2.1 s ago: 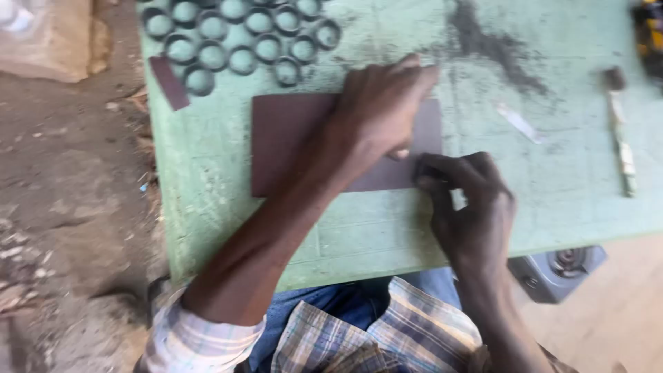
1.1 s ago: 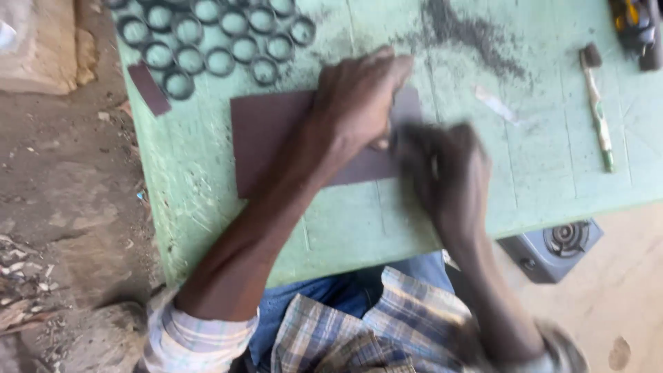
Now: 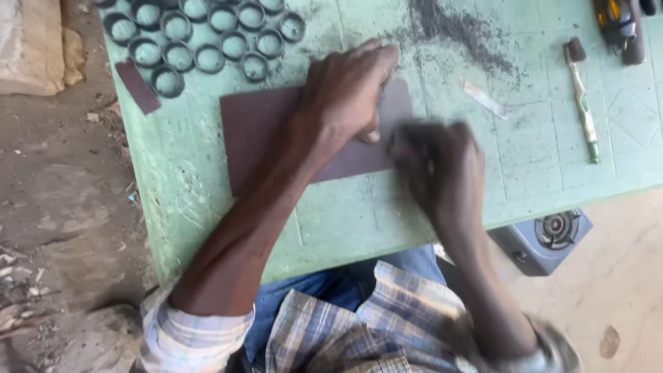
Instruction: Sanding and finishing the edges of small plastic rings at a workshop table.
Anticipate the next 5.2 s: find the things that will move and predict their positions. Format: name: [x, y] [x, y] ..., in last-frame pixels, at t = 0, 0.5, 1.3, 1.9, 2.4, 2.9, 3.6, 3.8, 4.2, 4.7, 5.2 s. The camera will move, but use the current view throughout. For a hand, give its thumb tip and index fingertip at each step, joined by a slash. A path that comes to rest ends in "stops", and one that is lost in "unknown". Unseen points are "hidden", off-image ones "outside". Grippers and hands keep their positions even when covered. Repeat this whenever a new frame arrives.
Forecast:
black plastic ring: [400, 143] [401, 147] [432, 92] [425, 52] [438, 55] [433, 75] [428, 67] [432, 66] [425, 74] [438, 65] [435, 71]
small thin metal blade: [484, 99] [484, 99] [471, 102] [462, 104] [475, 84] [425, 84] [421, 83] [420, 81] [424, 81] stops
left hand: [376, 130]/[375, 85] [377, 129]/[393, 57] [449, 94]/[456, 90] [427, 49]/[447, 29] [443, 76]/[450, 34] [427, 94]/[446, 57] [428, 78]/[435, 54] [437, 82]/[442, 54] [432, 59]/[428, 79] [441, 80]/[450, 50] [437, 84]/[443, 64]
right hand: [393, 144]/[401, 138] [395, 153]/[404, 140] [483, 93]/[471, 78] [488, 115]/[484, 109] [490, 97]/[487, 83] [436, 91]/[430, 98] [436, 90]/[431, 96] [437, 85]/[431, 94] [445, 75]/[443, 77] [446, 89]/[439, 92] [442, 88]/[444, 97]

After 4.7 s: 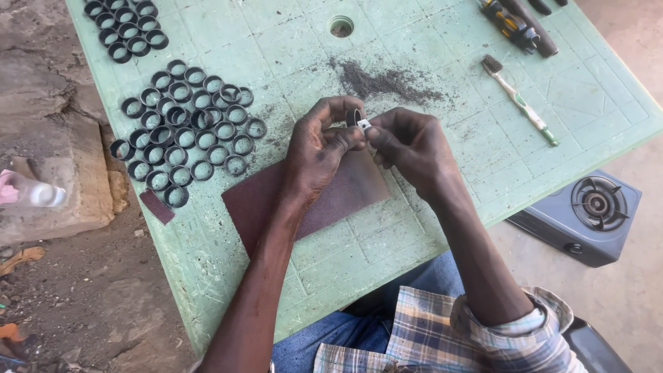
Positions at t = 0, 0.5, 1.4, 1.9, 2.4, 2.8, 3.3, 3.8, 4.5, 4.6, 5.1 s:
left hand: [361, 128]/[361, 105] [362, 130]/[364, 114] [361, 129]/[361, 111] [348, 117]/[362, 127] [363, 134]/[363, 105] [356, 125]/[368, 128] [370, 139]/[367, 106] [363, 127]/[366, 105] [373, 136]/[369, 104] [366, 134]/[366, 103] [356, 123]/[370, 128]
right hand: [369, 133]/[368, 135] [370, 131]/[376, 136] [370, 131]/[376, 138] [373, 121]/[380, 126] [367, 128]/[373, 137] [372, 124]/[377, 126] [371, 126]/[377, 131] [373, 131]/[379, 138] [372, 130]/[378, 136] [372, 134]/[378, 141] [375, 121]/[384, 125]

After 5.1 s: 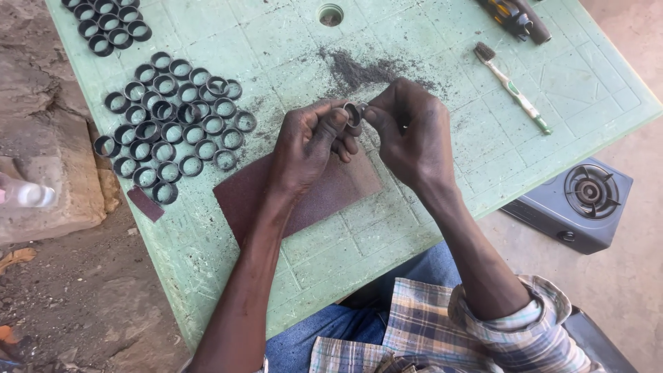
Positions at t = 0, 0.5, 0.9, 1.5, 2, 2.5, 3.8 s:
black plastic ring: [351, 115] [357, 113] [357, 112] [353, 113] [354, 117] [350, 113] [335, 104]
small thin metal blade: [361, 120] [364, 123] [381, 92] [380, 95] [365, 94] hidden [366, 115]
left hand: [346, 114]/[361, 119] [366, 131]/[359, 98] [361, 124]/[361, 99] [358, 127]/[355, 99] [359, 134]/[354, 105] [355, 129]/[348, 100] [338, 121]/[333, 92]
right hand: [367, 112]/[376, 116] [367, 129]/[377, 137] [391, 100]/[390, 91] [389, 105]/[390, 102] [378, 102]/[373, 101] [373, 120]/[373, 112] [371, 123]/[369, 127]

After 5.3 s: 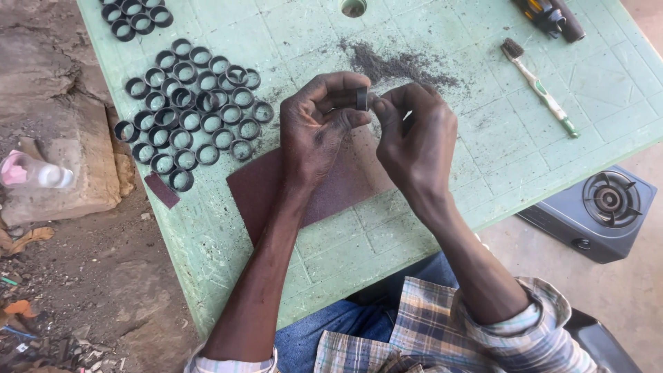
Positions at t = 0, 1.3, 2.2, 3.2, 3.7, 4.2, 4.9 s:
small thin metal blade: [373, 99] [375, 104] [395, 86] [383, 98] [377, 105] [379, 96] [377, 105]
left hand: [371, 115]/[362, 82] [375, 112]/[366, 79] [379, 118]/[374, 85] [380, 113]/[375, 82] [377, 109]/[370, 71] [365, 99]/[380, 92] [381, 115]/[374, 79]
right hand: [380, 101]/[385, 110] [378, 110]/[385, 125] [382, 101]/[377, 114] [386, 105]/[392, 114] [379, 111]/[383, 130] [390, 99]/[393, 112] [379, 110]/[386, 127]

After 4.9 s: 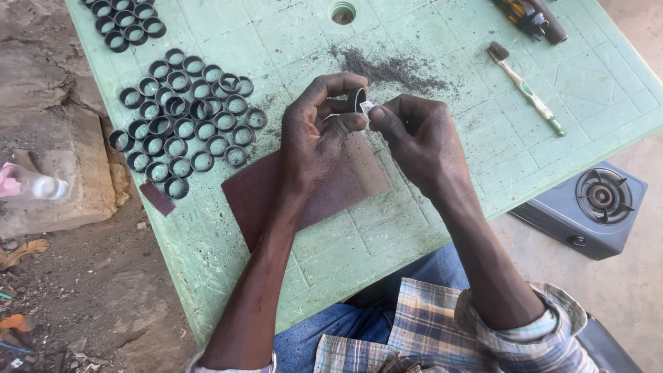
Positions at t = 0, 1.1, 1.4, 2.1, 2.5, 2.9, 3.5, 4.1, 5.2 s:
left hand: [370, 118]/[362, 83] [370, 115]/[365, 85] [361, 109]/[372, 100] [365, 113]/[363, 88] [351, 105]/[372, 108] [368, 117]/[364, 87] [341, 100]/[366, 123] [359, 114]/[367, 96] [367, 129]/[368, 92]
right hand: [369, 113]/[376, 130] [376, 109]/[382, 122] [383, 107]/[387, 118] [375, 113]/[380, 127] [381, 103]/[385, 117] [373, 112]/[379, 126] [375, 100]/[384, 112] [380, 119]/[388, 122] [383, 111]/[388, 110]

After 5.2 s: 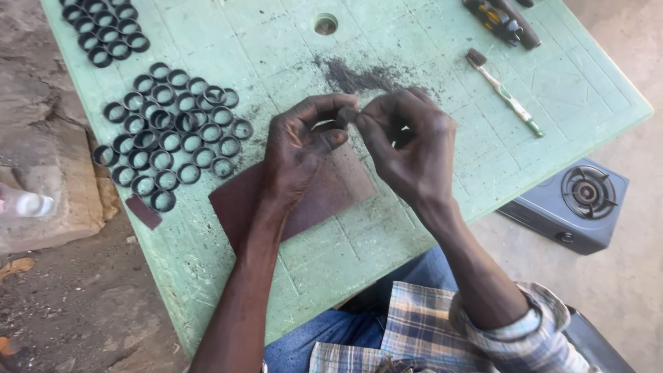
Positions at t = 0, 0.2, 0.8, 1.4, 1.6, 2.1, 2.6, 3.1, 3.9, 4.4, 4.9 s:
black plastic ring: [345, 118] [343, 117] [339, 116] [332, 106] [334, 107] [333, 106] [337, 108] [344, 110] [333, 108] [333, 109] [340, 111]
small thin metal blade: [353, 113] [358, 107] [353, 134] [362, 104] [353, 113] [356, 105] [326, 153] [364, 106] [366, 113] [352, 128] [383, 109]
left hand: [351, 137]/[351, 101] [351, 136]/[349, 99] [349, 135]/[338, 101] [336, 120]/[335, 92] [338, 121]/[336, 93] [330, 119]/[341, 94] [338, 122]/[337, 94] [347, 123]/[335, 99] [335, 116]/[320, 104] [335, 117]/[316, 107] [344, 124]/[329, 109]
right hand: [366, 119]/[371, 118] [374, 115]/[378, 113] [361, 144]/[367, 142] [367, 113]/[376, 113] [358, 118]/[371, 120] [364, 111]/[373, 112] [331, 154]/[339, 147] [371, 114]/[380, 115] [375, 119]/[385, 119] [368, 133]/[366, 133] [390, 118]/[397, 101]

